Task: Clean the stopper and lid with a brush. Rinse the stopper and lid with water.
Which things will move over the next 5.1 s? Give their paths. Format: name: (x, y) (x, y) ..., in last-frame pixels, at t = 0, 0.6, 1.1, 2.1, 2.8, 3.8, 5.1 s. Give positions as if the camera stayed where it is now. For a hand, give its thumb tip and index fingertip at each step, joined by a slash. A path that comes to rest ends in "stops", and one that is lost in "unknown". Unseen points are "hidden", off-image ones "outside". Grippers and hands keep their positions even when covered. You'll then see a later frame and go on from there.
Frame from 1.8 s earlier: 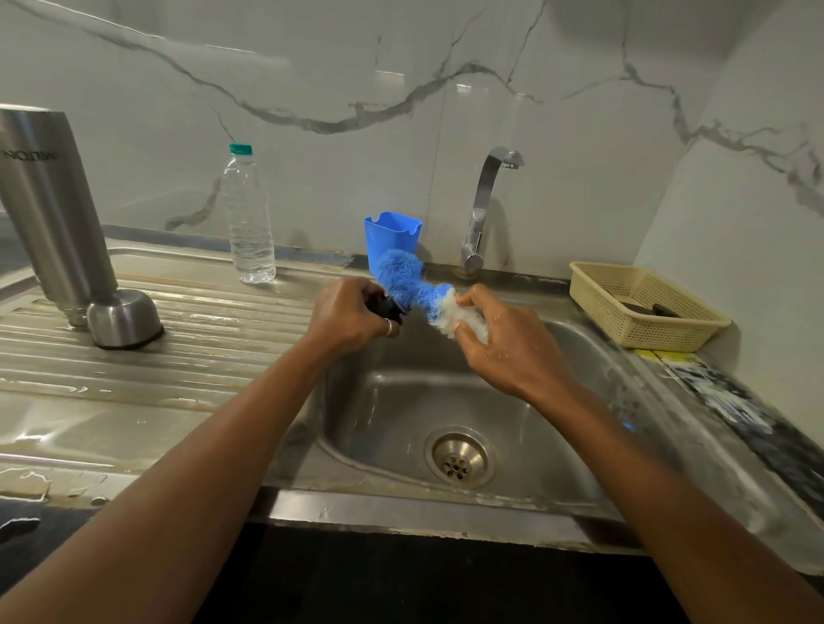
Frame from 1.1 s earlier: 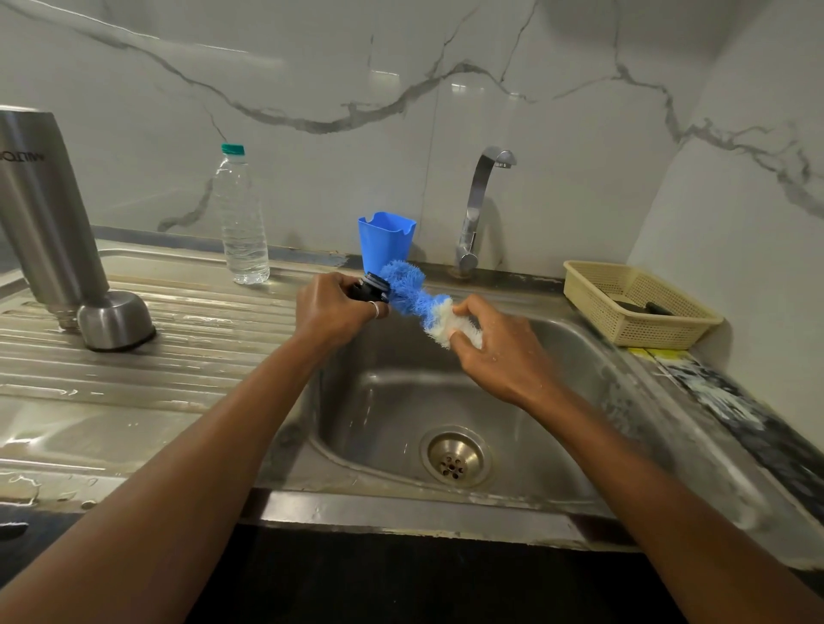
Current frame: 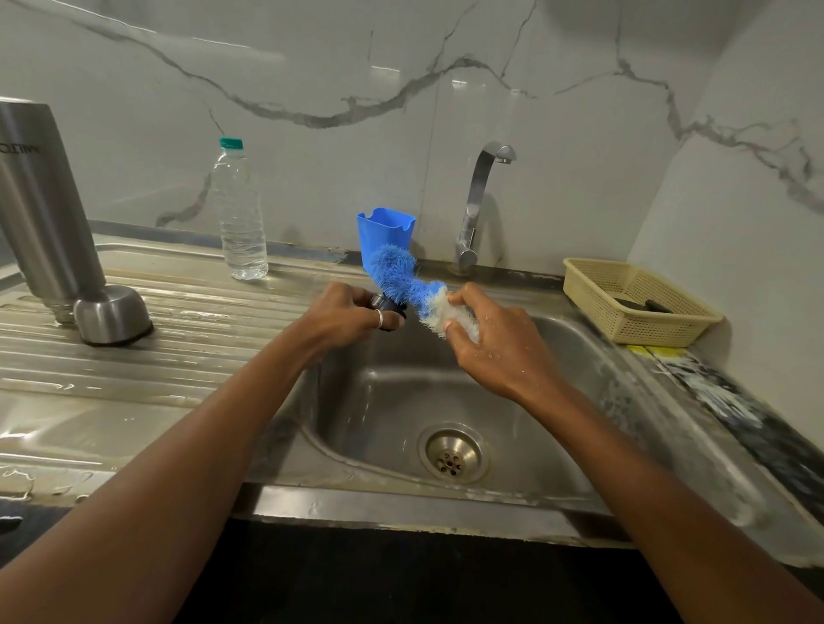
blue and white bottle brush: (453, 316) (457, 310) (461, 310) (463, 317) (452, 309) (466, 307) (417, 150)
black flask stopper: (388, 305) (390, 304) (378, 291) (379, 294) (369, 276) (383, 280) (370, 287)
left hand: (401, 321)/(392, 317) (407, 329)/(404, 300) (390, 314)/(387, 289) (396, 309)/(390, 293) (371, 261)/(378, 278) (386, 273)/(390, 282) (390, 286)/(376, 294)
right hand: (450, 322)/(448, 301) (452, 318)/(451, 298) (459, 317)/(458, 297) (460, 323)/(461, 304) (449, 315)/(452, 298) (460, 314)/(462, 299) (410, 153)/(403, 145)

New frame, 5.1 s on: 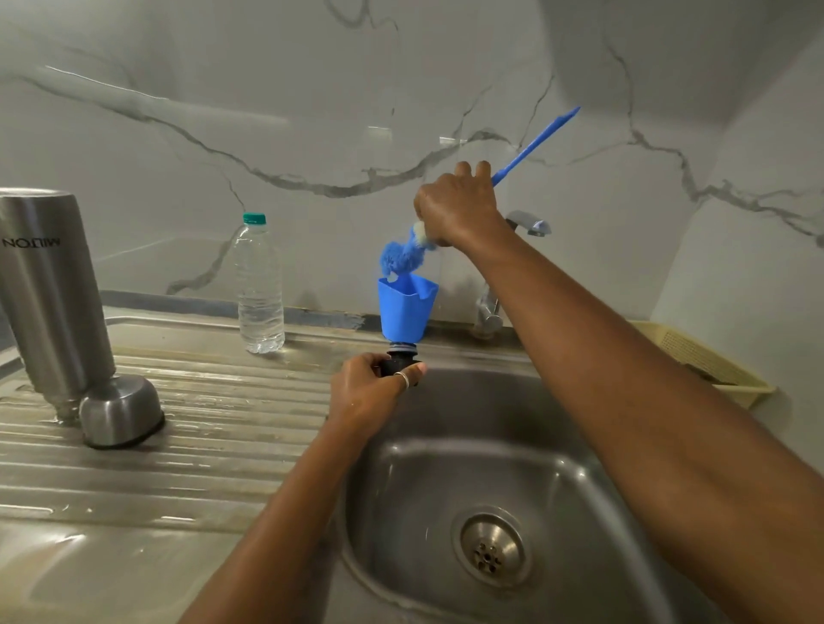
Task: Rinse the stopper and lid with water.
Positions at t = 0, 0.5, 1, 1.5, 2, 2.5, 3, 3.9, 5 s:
blue and white bottle brush: (444, 221) (429, 258) stops
black flask stopper: (399, 363) (402, 365) (403, 365) (458, 357) (472, 369) (507, 357) (510, 368) (506, 380) (499, 374)
left hand: (421, 362)/(404, 369) (426, 362)/(407, 368) (428, 368)/(408, 370) (483, 366)/(461, 372) (493, 373)/(472, 384) (533, 376)/(511, 368) (520, 360)/(502, 368) (492, 343)/(492, 359) (484, 337)/(502, 361)
right hand: (438, 226)/(431, 218) (422, 267)/(416, 260) (430, 263)/(418, 250) (504, 323)/(505, 317) (491, 321)/(495, 313) (504, 334)/(494, 358) (514, 344)/(488, 359) (503, 347)/(486, 363) (497, 354)/(485, 365)

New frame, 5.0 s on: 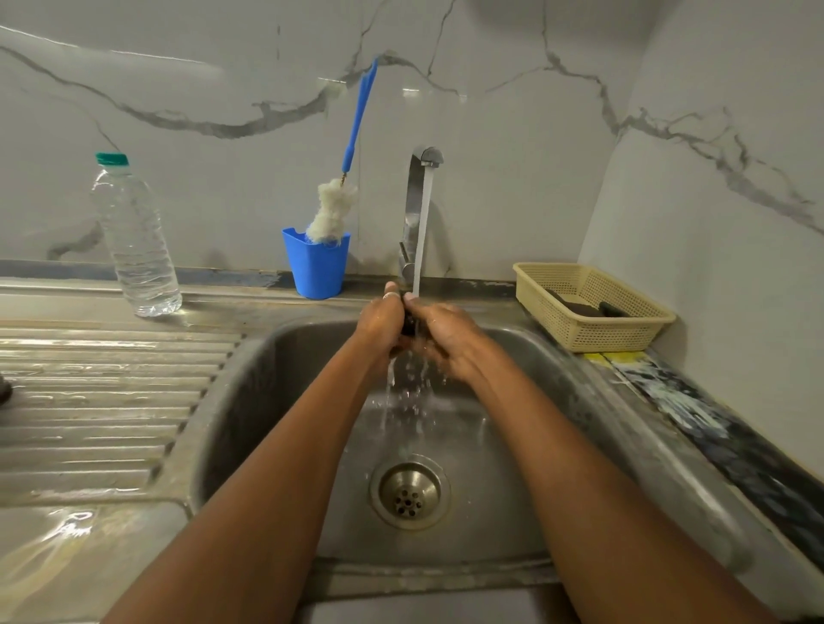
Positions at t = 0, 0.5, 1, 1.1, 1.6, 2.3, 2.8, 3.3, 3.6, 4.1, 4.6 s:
left hand: (393, 284)/(416, 309) (398, 311)/(408, 317) (397, 313)/(399, 315) (395, 318)/(402, 318) (400, 318)/(409, 324) (403, 339)/(403, 343) (409, 321)/(410, 332) (388, 302)/(381, 319) (379, 272)/(390, 283) (390, 217)/(395, 246) (421, 252)/(416, 249)
right hand: (405, 301)/(394, 313) (416, 320)/(412, 296) (405, 323)/(409, 319) (402, 328)/(412, 316) (421, 338)/(418, 311) (407, 339)/(410, 315) (406, 349)/(402, 308) (397, 349)/(406, 321) (389, 351)/(386, 309) (391, 343)/(402, 319) (395, 351)/(408, 310)

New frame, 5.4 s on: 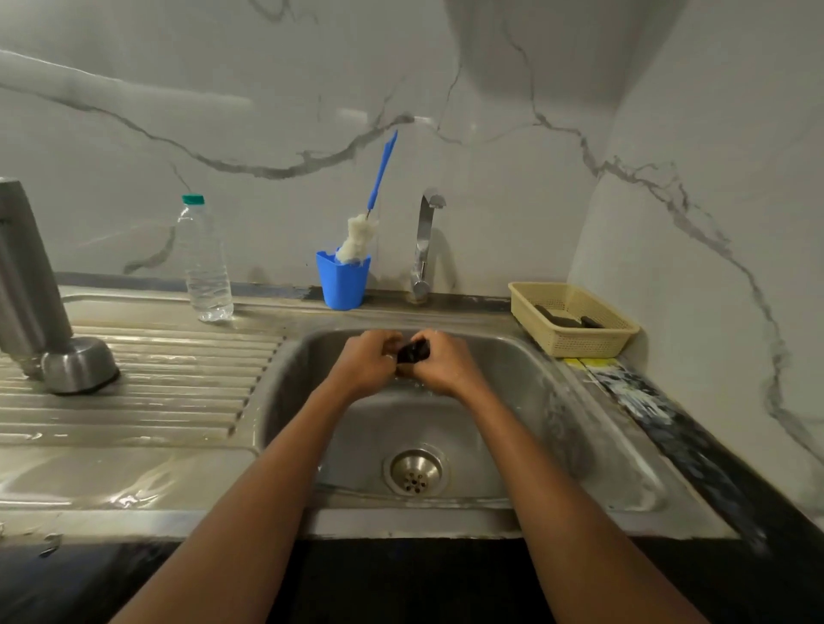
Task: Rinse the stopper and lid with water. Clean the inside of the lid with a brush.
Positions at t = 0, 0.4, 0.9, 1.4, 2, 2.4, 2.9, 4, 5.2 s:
black flask stopper: (413, 351) (425, 336) (433, 327) (432, 352) (425, 349) (366, 317) (180, 335) (174, 358) (174, 358)
steel cup-shaped flask lid: (80, 364) (80, 364) (80, 364) (80, 364) (80, 364) (80, 364) (80, 364) (103, 355) (355, 333)
left hand: (384, 363)/(400, 344) (373, 357)/(387, 342) (374, 356)/(383, 344) (375, 356)/(383, 342) (406, 385)/(411, 341) (364, 347)/(352, 316) (193, 365)/(176, 344) (61, 370)/(54, 361) (365, 322)/(342, 328)
right hand: (390, 372)/(405, 358) (409, 351)/(424, 326) (414, 353)/(431, 338) (413, 369)/(430, 355) (407, 368)/(421, 356) (348, 331)/(363, 308) (163, 354)/(164, 339) (53, 376)/(79, 358) (348, 265)/(363, 274)

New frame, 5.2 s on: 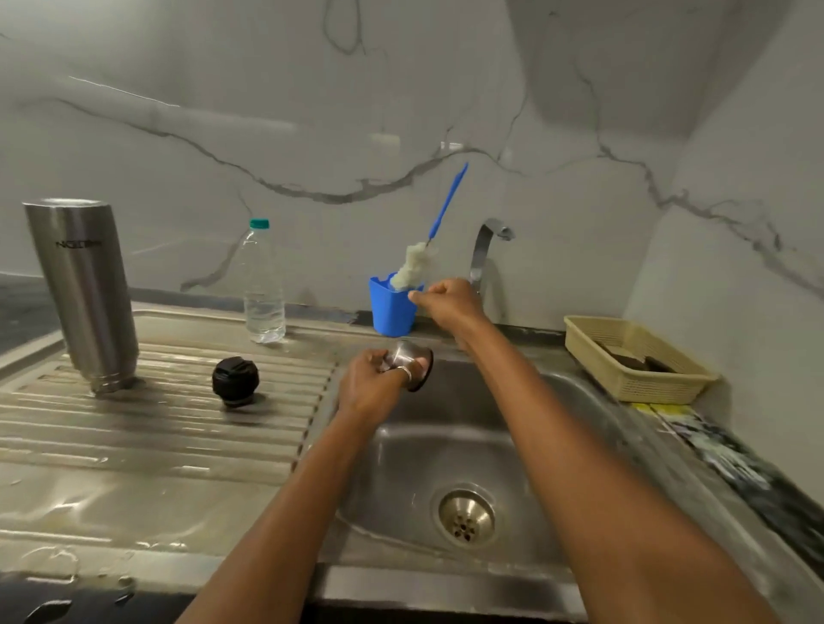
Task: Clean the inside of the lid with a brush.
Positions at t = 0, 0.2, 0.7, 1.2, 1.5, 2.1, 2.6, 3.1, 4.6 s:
blue and white bottle brush: (415, 261) (417, 260) (427, 236) (437, 215) (439, 222) (464, 218) (524, 313) (471, 348) (456, 387)
steel cup-shaped flask lid: (409, 364) (404, 357) (400, 355) (398, 356) (399, 356) (394, 356) (400, 363) (390, 357) (388, 355)
left hand: (431, 358)/(402, 361) (416, 348)/(406, 355) (408, 345)/(400, 349) (404, 343)/(398, 349) (405, 344)/(401, 353) (396, 343)/(400, 358) (398, 357)/(408, 370) (394, 346)/(409, 349) (387, 342)/(395, 352)
right hand: (410, 295)/(425, 305) (397, 266)/(419, 267) (418, 228)/(427, 241) (429, 201)/(438, 219) (433, 209)/(440, 226) (455, 201)/(464, 215) (535, 294)/(530, 306) (468, 336)/(465, 345) (456, 392)/(462, 391)

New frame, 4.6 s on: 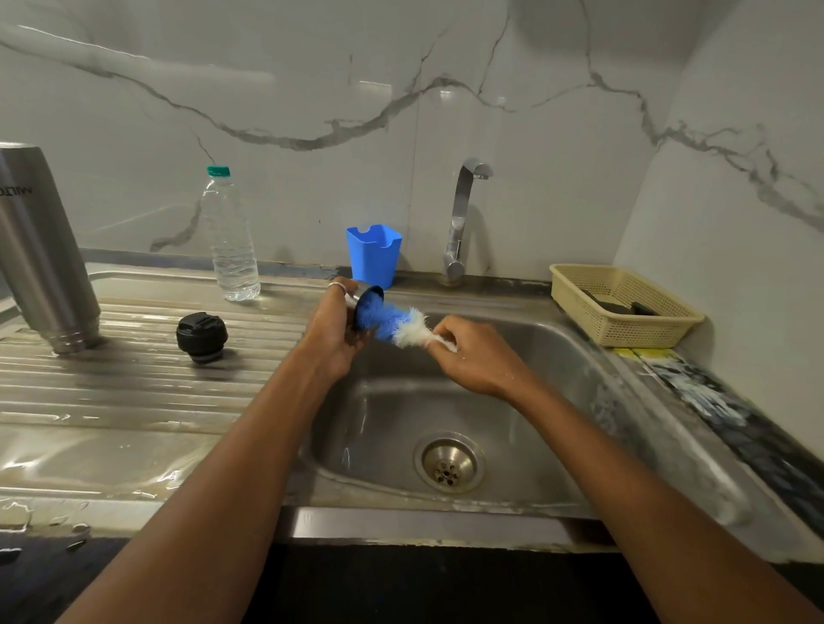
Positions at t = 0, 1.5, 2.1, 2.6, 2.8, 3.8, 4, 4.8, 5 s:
blue and white bottle brush: (431, 336) (431, 341) (429, 333) (427, 325) (425, 341) (432, 355) (433, 329) (431, 352) (434, 336)
left hand: (360, 292)/(370, 302) (367, 276)/(376, 289) (365, 278)/(369, 294) (366, 286)/(367, 304) (365, 280)/(367, 297) (371, 281)/(373, 279) (363, 270)/(368, 282) (375, 277)/(375, 286) (373, 283)/(364, 293)
right hand: (430, 340)/(437, 339) (408, 353)/(429, 330) (424, 340)/(427, 322) (444, 337)/(431, 301) (421, 332)/(424, 346) (421, 326)/(420, 345) (438, 341)/(429, 304) (414, 335)/(413, 353) (431, 355)/(440, 321)

